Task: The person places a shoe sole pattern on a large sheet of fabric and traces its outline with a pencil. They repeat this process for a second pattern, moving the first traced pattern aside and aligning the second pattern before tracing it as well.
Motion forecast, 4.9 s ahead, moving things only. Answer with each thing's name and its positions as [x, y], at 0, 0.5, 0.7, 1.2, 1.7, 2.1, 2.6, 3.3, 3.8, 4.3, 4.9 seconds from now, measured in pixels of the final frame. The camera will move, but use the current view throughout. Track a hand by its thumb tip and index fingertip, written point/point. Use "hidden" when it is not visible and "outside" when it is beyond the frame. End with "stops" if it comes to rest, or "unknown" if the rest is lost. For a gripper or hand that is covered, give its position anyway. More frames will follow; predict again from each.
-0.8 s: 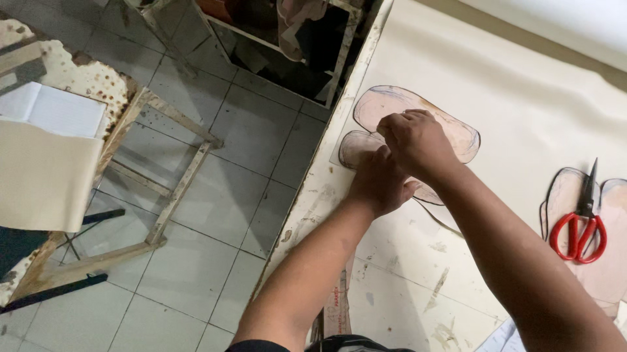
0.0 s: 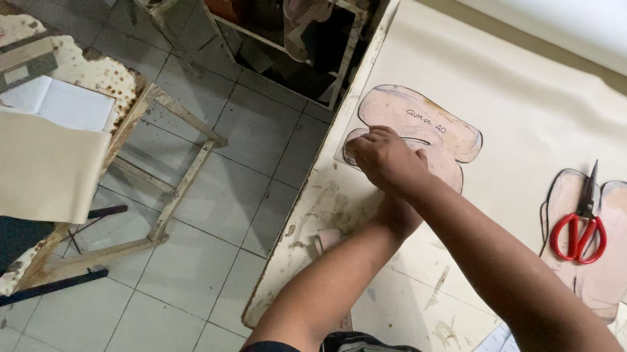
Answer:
pink shoe pattern labeled 40: [413, 141] [413, 142] [412, 142] [411, 143] [410, 143] [408, 143] [410, 149] [382, 202] stops
thin tracing pencil: hidden [415, 136] [412, 138] [431, 142] [424, 139] [401, 136] [440, 155] [494, 181] [492, 155] [496, 171] [473, 206]
left hand: [434, 177]/[428, 151] [417, 185]/[417, 164] [417, 188]/[418, 167] [415, 189]/[419, 166] [417, 186]/[419, 167] [413, 186]/[417, 167] [413, 204]/[414, 173] [380, 247]/[395, 224] [384, 253]/[396, 227] [372, 245]/[390, 231] [369, 244]/[387, 231]
right hand: [353, 152]/[352, 150] [431, 139]/[430, 136] [427, 137]/[426, 134] [436, 137]/[440, 137] [432, 134]/[434, 136] [417, 138]/[417, 135] [444, 187]/[439, 192] [513, 169]/[485, 176] [481, 150]/[488, 151] [480, 166]/[489, 169] [461, 198]/[468, 201]

